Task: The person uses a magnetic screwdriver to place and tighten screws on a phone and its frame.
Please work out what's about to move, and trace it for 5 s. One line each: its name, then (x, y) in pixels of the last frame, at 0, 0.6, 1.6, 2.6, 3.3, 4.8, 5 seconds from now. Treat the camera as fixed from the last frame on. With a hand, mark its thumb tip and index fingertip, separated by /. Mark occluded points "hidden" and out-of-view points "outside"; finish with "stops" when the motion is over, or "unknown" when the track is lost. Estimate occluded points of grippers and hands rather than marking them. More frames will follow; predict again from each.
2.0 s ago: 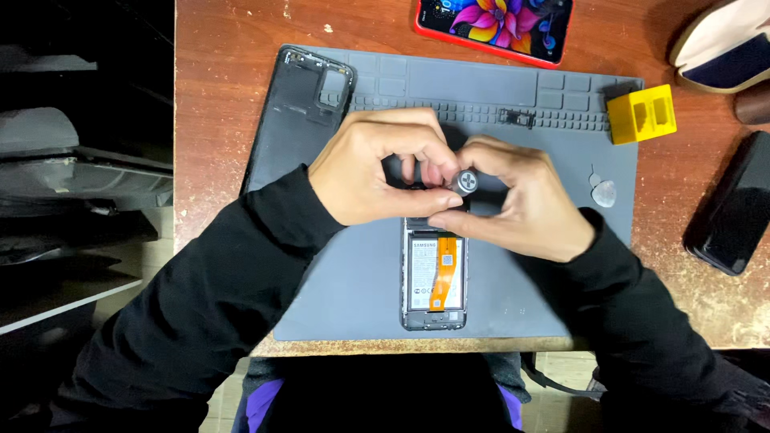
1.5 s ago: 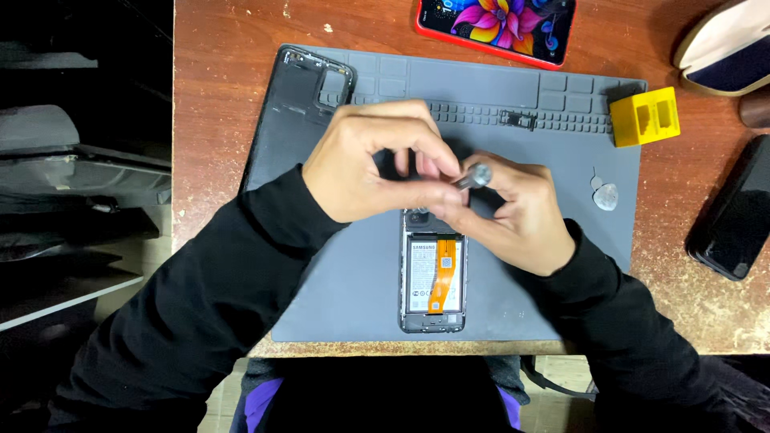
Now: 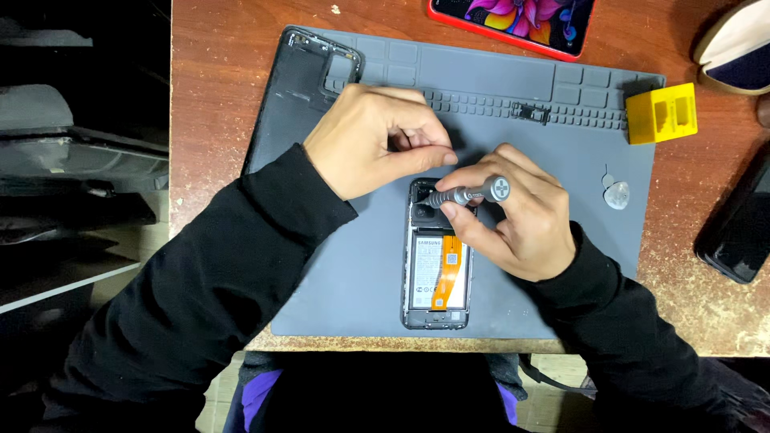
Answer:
left hand: (453, 154)/(445, 158) (460, 152)/(452, 154) (481, 201)/(481, 174) (472, 203)/(477, 188) (475, 218)/(477, 186) (474, 216)/(484, 180) (463, 195)/(483, 183)
right hand: (444, 199)/(449, 189) (424, 203)/(444, 194) (426, 208)/(442, 182) (419, 216)/(436, 185) (425, 213)/(442, 193) (414, 216)/(440, 181) (419, 215)/(440, 193)

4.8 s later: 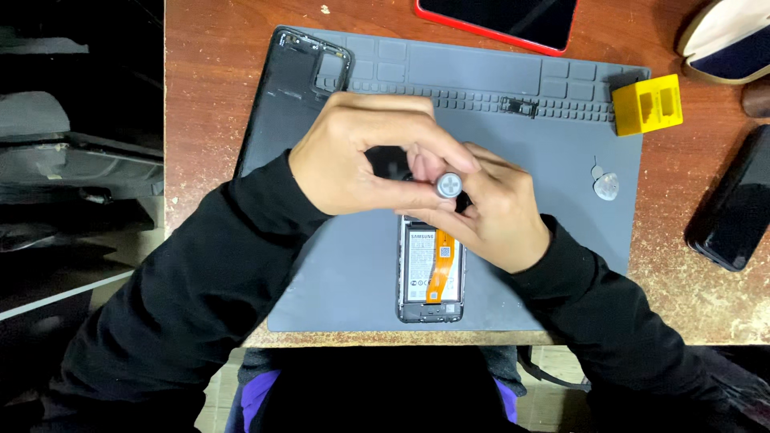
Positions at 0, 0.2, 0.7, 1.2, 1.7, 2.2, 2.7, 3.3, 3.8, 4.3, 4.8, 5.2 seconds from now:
silver precision screwdriver: (442, 188) (442, 187) (438, 188) (464, 166) (485, 129) (481, 125) (466, 160) (454, 171) (454, 170) (454, 170) (453, 173) (455, 182)
left hand: (463, 205)/(470, 168) (452, 185)/(469, 171) (458, 194)/(471, 171) (454, 174)/(466, 116) (437, 99)/(436, 92) (437, 107)/(436, 99) (434, 108)/(431, 104) (434, 116)/(430, 111) (434, 116)/(429, 114) (435, 118)/(429, 117) stops
right hand: (405, 208)/(431, 174) (410, 208)/(430, 185) (411, 205)/(422, 175) (431, 181)/(438, 162) (464, 133)/(462, 149) (460, 132)/(457, 128) (444, 169)/(446, 174) (430, 181)/(432, 186) (429, 180)/(431, 182) (430, 180)/(431, 184) (430, 185)/(436, 191) (425, 195)/(448, 200)

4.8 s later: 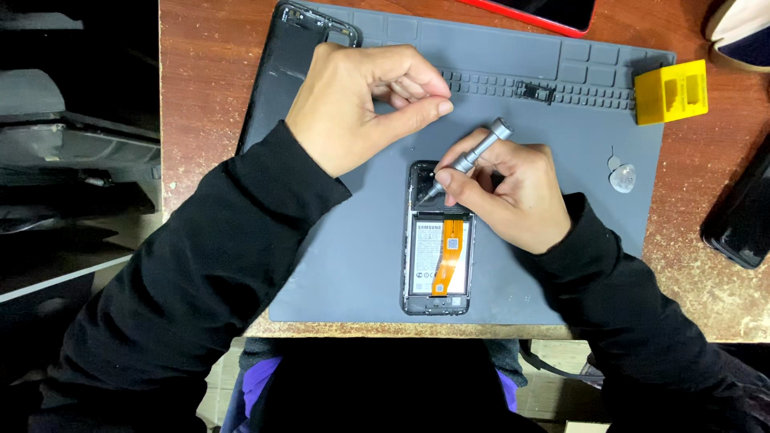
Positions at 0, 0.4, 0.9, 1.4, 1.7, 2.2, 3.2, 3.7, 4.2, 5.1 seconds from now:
silver precision screwdriver: (464, 162) (466, 172) (467, 171) (463, 182) (458, 199) (443, 199) (440, 204) (438, 210) (450, 208) (440, 205)
left hand: (447, 104)/(441, 105) (450, 107)/(442, 106) (451, 115)/(442, 111) (450, 117)/(442, 115) (467, 161)/(463, 133) (474, 225)/(481, 205) (452, 242)/(476, 203) (456, 234)/(466, 199) (463, 232)/(479, 199) (455, 224)/(497, 187)
right hand: (440, 175)/(446, 181) (434, 185)/(458, 191) (435, 183)/(447, 182) (428, 194)/(440, 185) (410, 215)/(449, 198) (412, 227)/(430, 196) (418, 222)/(426, 200) (410, 223)/(427, 194) (403, 227)/(430, 197) (410, 220)/(426, 191)

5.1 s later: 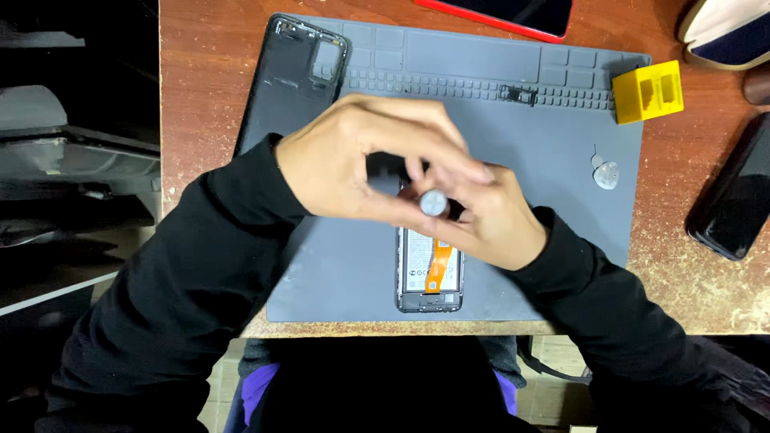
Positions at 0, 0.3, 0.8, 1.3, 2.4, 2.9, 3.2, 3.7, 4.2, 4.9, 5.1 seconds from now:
silver precision screwdriver: (431, 203) (433, 196) (440, 207) (435, 209) (437, 206) (490, 135) (481, 124) (466, 133) (480, 157) (523, 227) (541, 238)
left hand: (445, 220)/(481, 181) (444, 226)/(474, 188) (447, 227)/(461, 192) (446, 226)/(468, 195) (444, 225)/(472, 200) (436, 109)/(444, 55) (427, 78)/(431, 49) (426, 83)/(434, 65) (425, 86)/(432, 77) (439, 114)/(442, 113) (447, 137)/(453, 135)
right hand: (404, 220)/(419, 191) (406, 222)/(413, 188) (403, 225)/(427, 195) (401, 231)/(428, 200) (405, 226)/(428, 201) (450, 149)/(453, 140) (454, 131)/(454, 135) (441, 143)/(438, 139) (454, 166)/(449, 150) (496, 225)/(499, 211) (509, 233)/(513, 219)

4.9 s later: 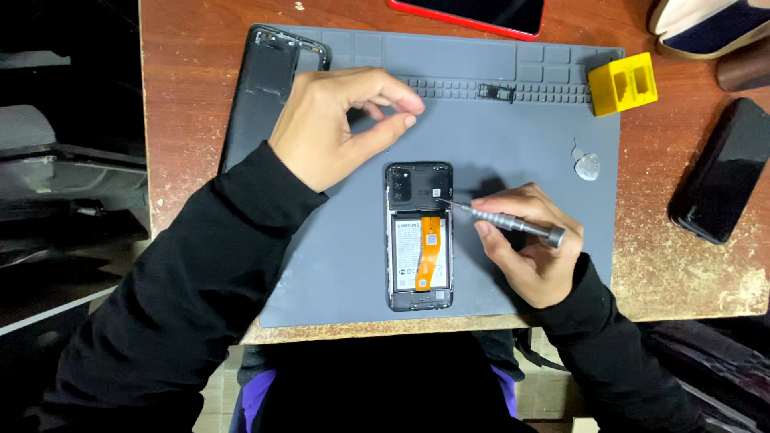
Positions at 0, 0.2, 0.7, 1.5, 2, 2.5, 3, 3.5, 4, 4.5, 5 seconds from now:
silver precision screwdriver: (503, 221) (521, 232) (512, 245) (511, 245) (509, 246) (509, 246) (508, 246) (507, 246) (508, 246) (507, 219) (494, 198)
left hand: (413, 116)/(416, 115) (423, 137)/(429, 135) (429, 148)/(432, 147) (427, 151)/(433, 149) (428, 150)/(433, 149) (428, 153)/(434, 149) (428, 153)/(433, 149) (427, 154)/(433, 150) (428, 155)/(433, 151) stops
right hand: (477, 221)/(479, 207) (491, 228)/(494, 215) (483, 239)/(484, 227) (483, 239)/(483, 227) (483, 240)/(484, 229) (482, 239)/(486, 228) (480, 240)/(483, 228) (481, 240)/(482, 228) (481, 239)/(483, 229) (475, 221)/(479, 208) (451, 202)/(468, 200)

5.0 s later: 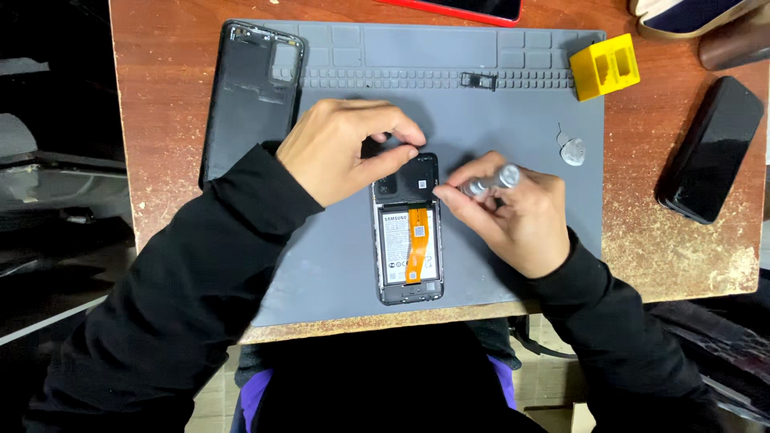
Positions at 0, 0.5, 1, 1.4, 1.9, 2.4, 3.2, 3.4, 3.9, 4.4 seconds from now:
left hand: (411, 149)/(416, 145) (412, 195)/(422, 182) (413, 195)/(423, 181) (414, 195)/(422, 182) (414, 196)/(422, 184) (413, 193)/(422, 183) (413, 193)/(422, 184) (413, 193)/(421, 187) (411, 191)/(397, 205) (404, 193)/(390, 212)
right hand: (439, 191)/(456, 189) (447, 203)/(454, 189) (456, 201)/(455, 183) (443, 189)/(450, 183) (446, 182)/(460, 183) (444, 188)/(467, 187) (447, 206)/(455, 191) (446, 195)/(470, 186) (447, 199)/(467, 189) (457, 200)/(457, 194)

